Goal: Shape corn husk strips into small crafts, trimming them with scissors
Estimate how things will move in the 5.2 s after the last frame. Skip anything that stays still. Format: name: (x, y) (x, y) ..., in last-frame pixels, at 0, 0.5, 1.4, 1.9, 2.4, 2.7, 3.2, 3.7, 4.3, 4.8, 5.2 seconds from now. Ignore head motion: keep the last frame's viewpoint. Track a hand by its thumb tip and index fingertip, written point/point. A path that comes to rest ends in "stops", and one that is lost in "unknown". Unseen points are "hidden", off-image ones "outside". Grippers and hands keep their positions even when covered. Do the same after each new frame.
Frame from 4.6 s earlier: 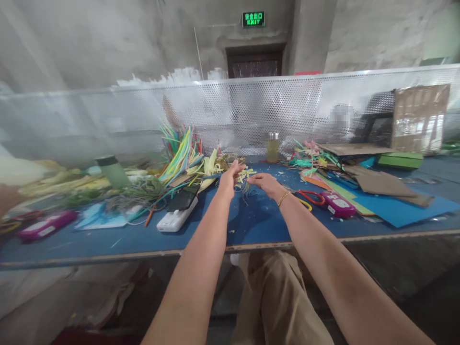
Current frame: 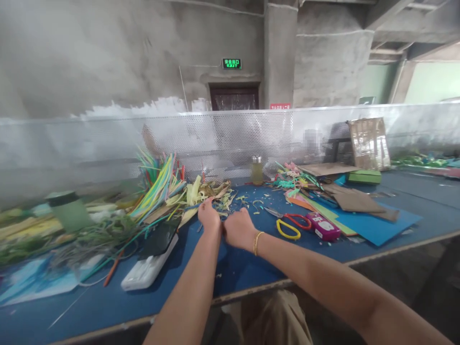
tangle of blue string: (233, 225) (233, 225) (233, 225) (233, 225) (233, 225) (224, 215) (198, 202) (194, 198) (193, 198) (195, 198) (198, 196)
left hand: (208, 200)/(212, 200) (202, 192)/(201, 188) (243, 211)/(242, 213) (235, 205)/(236, 208) (239, 207)/(238, 212) (225, 216)/(223, 205) (193, 200)/(193, 196) (192, 195)/(185, 188) (181, 194)/(180, 189) (184, 194)/(184, 189) (190, 191)/(194, 189)
right hand: (226, 232)/(230, 233) (247, 211)/(246, 214) (242, 218)/(233, 205) (249, 199)/(248, 201) (239, 208)/(239, 209) (253, 202)/(250, 199) (248, 207)/(244, 201) (203, 249)/(193, 248) (205, 229)/(196, 229) (209, 250)/(197, 250) (235, 217)/(231, 215)

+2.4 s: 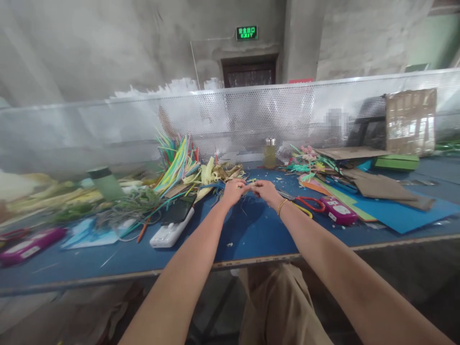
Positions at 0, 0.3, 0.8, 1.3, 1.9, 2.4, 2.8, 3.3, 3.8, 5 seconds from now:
tangle of blue string: (221, 193) (236, 194) (211, 180) (206, 175) (206, 174) (208, 174) (211, 173) hidden hidden hidden
left hand: (250, 186)/(249, 191) (236, 195)/(235, 185) (206, 178)/(206, 175) (205, 173)/(199, 167) (195, 172)/(194, 167) (198, 172)/(198, 168) (203, 169)/(206, 168) (232, 180)/(234, 182) (238, 195)/(236, 185) (224, 174)/(223, 176)
right hand: (250, 188)/(250, 188) (264, 183)/(262, 180) (258, 187)/(255, 181) (216, 221)/(207, 220) (217, 205)/(209, 204) (221, 222)/(210, 221) (246, 196)/(241, 194) (245, 213)/(238, 213) (227, 166)/(222, 161) (243, 195)/(236, 195)

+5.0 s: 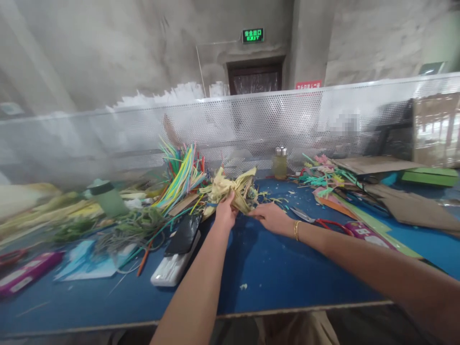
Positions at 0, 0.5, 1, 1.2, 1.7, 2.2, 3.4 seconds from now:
bundle of corn husks: (237, 190) (241, 186) (254, 195) (251, 200) (250, 196) (249, 198) (256, 201)
left hand: (235, 192)/(233, 193) (242, 199)/(239, 193) (240, 188)/(233, 188) (251, 191)/(245, 188) (242, 188)/(245, 186) (243, 196)/(249, 187) (258, 202)/(253, 203)
right hand: (256, 218)/(248, 216) (257, 186)/(258, 179) (263, 190)/(266, 193) (256, 202)/(257, 202) (268, 191)/(268, 190) (263, 197)/(263, 192) (270, 184)/(270, 187)

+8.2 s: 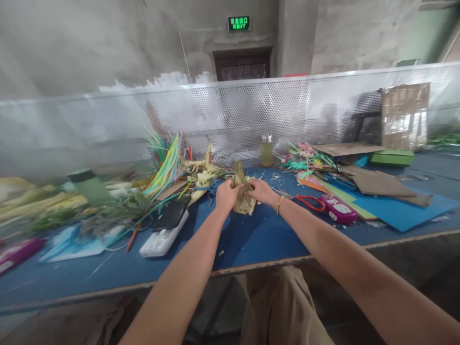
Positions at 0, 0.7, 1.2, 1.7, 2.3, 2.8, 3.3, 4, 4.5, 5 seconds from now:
broad corn husk leaf: (242, 193) (242, 197) (234, 193) (241, 186) (245, 180) (249, 174) (251, 178) (245, 183) (246, 180) (230, 180)
left hand: (241, 184)/(237, 188) (236, 182)/(231, 184) (218, 176)/(220, 182) (240, 184)/(236, 183) (248, 196)/(246, 193) (247, 189)/(245, 191) (241, 186)/(241, 192) (244, 190)/(239, 191) (247, 189)/(244, 185) (225, 178)/(223, 181)
right hand: (247, 193)/(247, 194) (248, 190)/(250, 196) (243, 192)/(246, 198) (251, 179)/(248, 181) (253, 178)/(252, 183) (255, 176)/(257, 181) (261, 173)/(264, 181) (256, 178)/(259, 183) (258, 178)/(260, 182) (267, 183)/(266, 183)

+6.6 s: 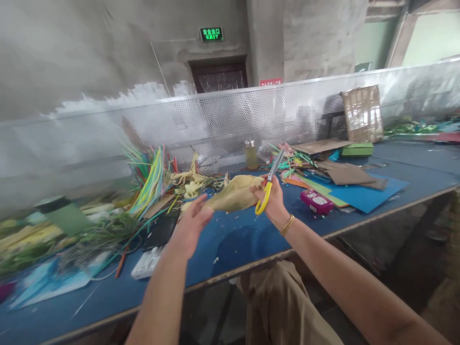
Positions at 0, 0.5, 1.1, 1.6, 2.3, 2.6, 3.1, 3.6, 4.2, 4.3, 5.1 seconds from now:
red and yellow scissors: (267, 187) (261, 201) (276, 224) (275, 227) (279, 231) (280, 232) (279, 233) (275, 220) (274, 205) (275, 204) (281, 189)
broad corn husk leaf: (234, 195) (226, 225) (212, 225) (221, 228) (220, 233) (220, 239) (222, 239) (229, 230) (236, 214) (236, 214) (216, 200)
left hand: (218, 206)/(212, 195) (242, 223)/(239, 220) (223, 219)/(217, 219) (235, 220)/(230, 219) (235, 214)/(237, 221) (240, 216)/(242, 229) (241, 217)/(242, 233) (249, 211)/(252, 226) (253, 203)/(255, 214) (253, 204)/(255, 213) (221, 186)/(217, 185)
right hand: (249, 188)/(261, 180) (245, 202)/(253, 195) (274, 238)/(268, 228) (268, 241)/(266, 232) (273, 244)/(274, 236) (273, 248)/(271, 236) (271, 248)/(272, 237) (270, 235)/(270, 229) (269, 219)/(271, 215) (269, 217)/(271, 215) (282, 191)/(285, 190)

